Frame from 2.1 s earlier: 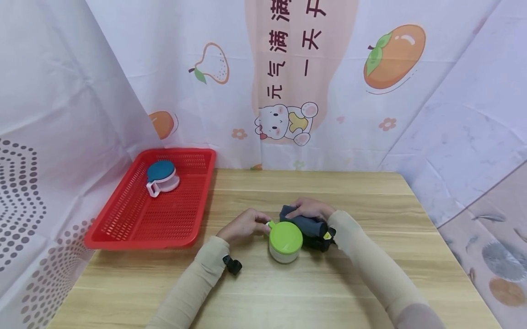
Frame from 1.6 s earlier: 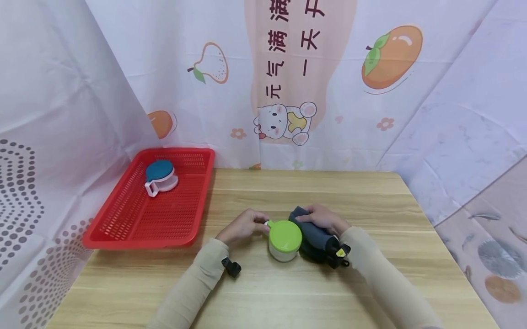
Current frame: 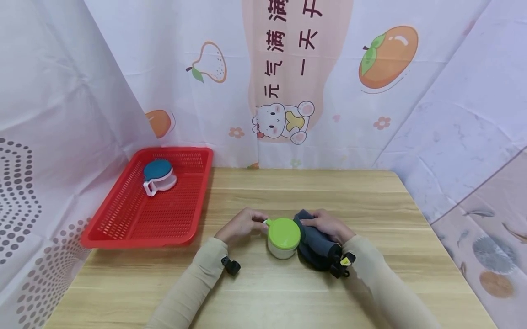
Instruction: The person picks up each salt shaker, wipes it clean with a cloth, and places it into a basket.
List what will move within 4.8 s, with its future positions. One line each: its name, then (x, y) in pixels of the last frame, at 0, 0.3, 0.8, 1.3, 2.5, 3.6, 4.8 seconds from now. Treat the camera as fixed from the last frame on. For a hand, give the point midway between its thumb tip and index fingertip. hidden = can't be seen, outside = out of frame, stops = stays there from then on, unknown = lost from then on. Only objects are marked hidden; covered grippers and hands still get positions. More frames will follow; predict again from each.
white salt shaker with green lid: (283, 238) (284, 238) (283, 238) (284, 239) (284, 240) (284, 235) (285, 227)
dark gray cloth: (315, 243) (314, 237) (309, 228) (302, 222) (304, 225) (314, 235) (312, 244)
right hand: (298, 224) (295, 223) (287, 218) (278, 218) (282, 219) (297, 218) (305, 221)

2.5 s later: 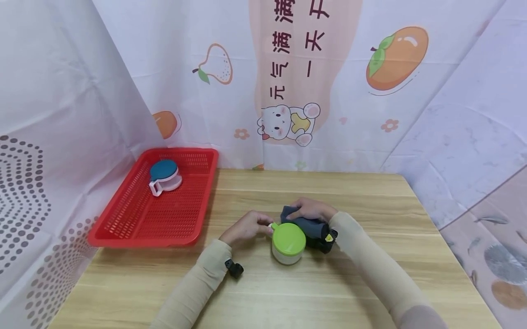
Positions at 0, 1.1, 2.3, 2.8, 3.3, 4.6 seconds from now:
white salt shaker with green lid: (288, 243) (288, 237) (289, 230) (289, 226) (289, 225) (289, 220)
dark gray cloth: (309, 228) (318, 238) (317, 248) (315, 249) (311, 251) (288, 268)
right hand: (287, 222) (301, 221) (309, 224) (311, 224) (312, 227) (291, 241)

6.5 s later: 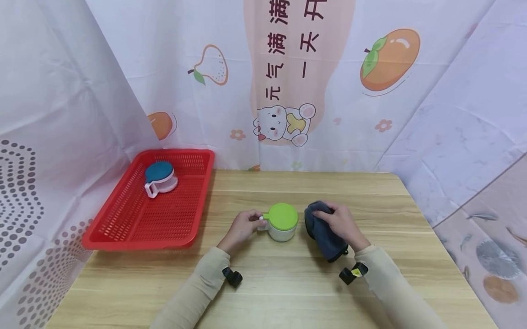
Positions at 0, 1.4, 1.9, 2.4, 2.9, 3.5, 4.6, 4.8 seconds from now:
dark gray cloth: (324, 233) (321, 227) (322, 216) (322, 215) (319, 213) (311, 207) (313, 200) (317, 202)
right hand: (312, 211) (302, 206) (290, 215) (290, 219) (283, 224) (272, 221) (277, 210) (281, 209)

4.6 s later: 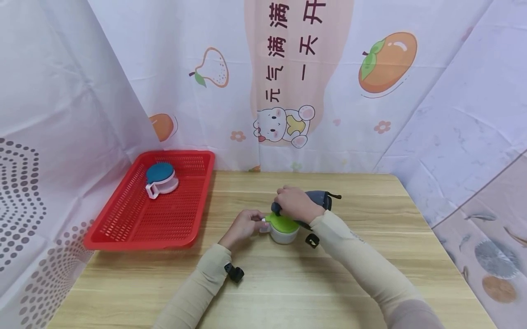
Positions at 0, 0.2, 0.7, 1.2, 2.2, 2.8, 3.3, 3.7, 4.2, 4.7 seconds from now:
dark gray cloth: (313, 201) (317, 202) (319, 222) (324, 230) (328, 225) (323, 218) (315, 214) (312, 208) (311, 215) (316, 225)
right hand: (277, 210) (281, 210) (291, 212) (295, 217) (296, 224) (284, 228) (276, 222) (275, 214) (281, 210) (292, 212)

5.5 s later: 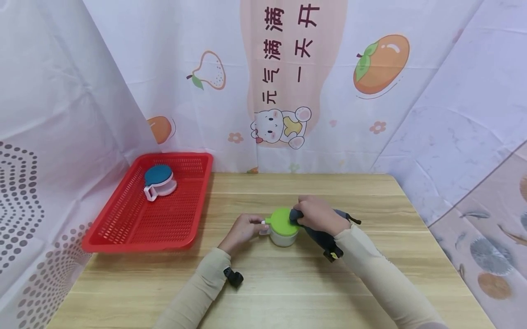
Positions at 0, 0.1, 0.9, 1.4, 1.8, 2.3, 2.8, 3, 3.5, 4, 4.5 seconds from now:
dark gray cloth: (323, 234) (323, 234) (325, 223) (313, 217) (307, 215) (306, 228) (307, 228) (308, 229) (312, 231) (319, 235) (326, 237)
right hand: (296, 221) (297, 222) (288, 227) (277, 222) (274, 213) (277, 212) (287, 207) (288, 208) (292, 211) (299, 213) (307, 214)

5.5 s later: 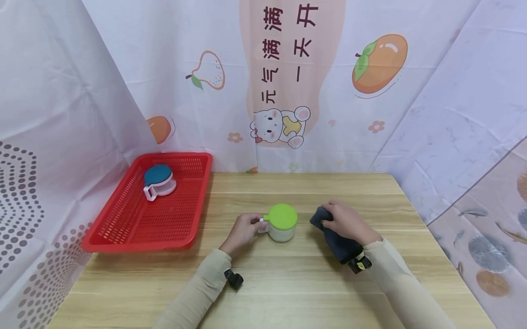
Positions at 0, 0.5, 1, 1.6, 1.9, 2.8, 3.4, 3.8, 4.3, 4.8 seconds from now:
white salt shaker with green lid: (282, 222) (281, 221) (279, 219) (276, 211) (273, 206) (257, 183) (246, 173) (238, 170) (227, 165) (216, 161)
dark gray cloth: (338, 239) (340, 243) (342, 245) (344, 247) (345, 247) (345, 253) (349, 251) stops
left hand: (265, 224) (263, 223) (261, 221) (257, 214) (254, 209) (236, 185) (225, 176) (217, 173) (205, 168) (195, 166)
right hand: (321, 217) (324, 220) (326, 223) (328, 225) (330, 225) (331, 231) (331, 235) (332, 234) stops

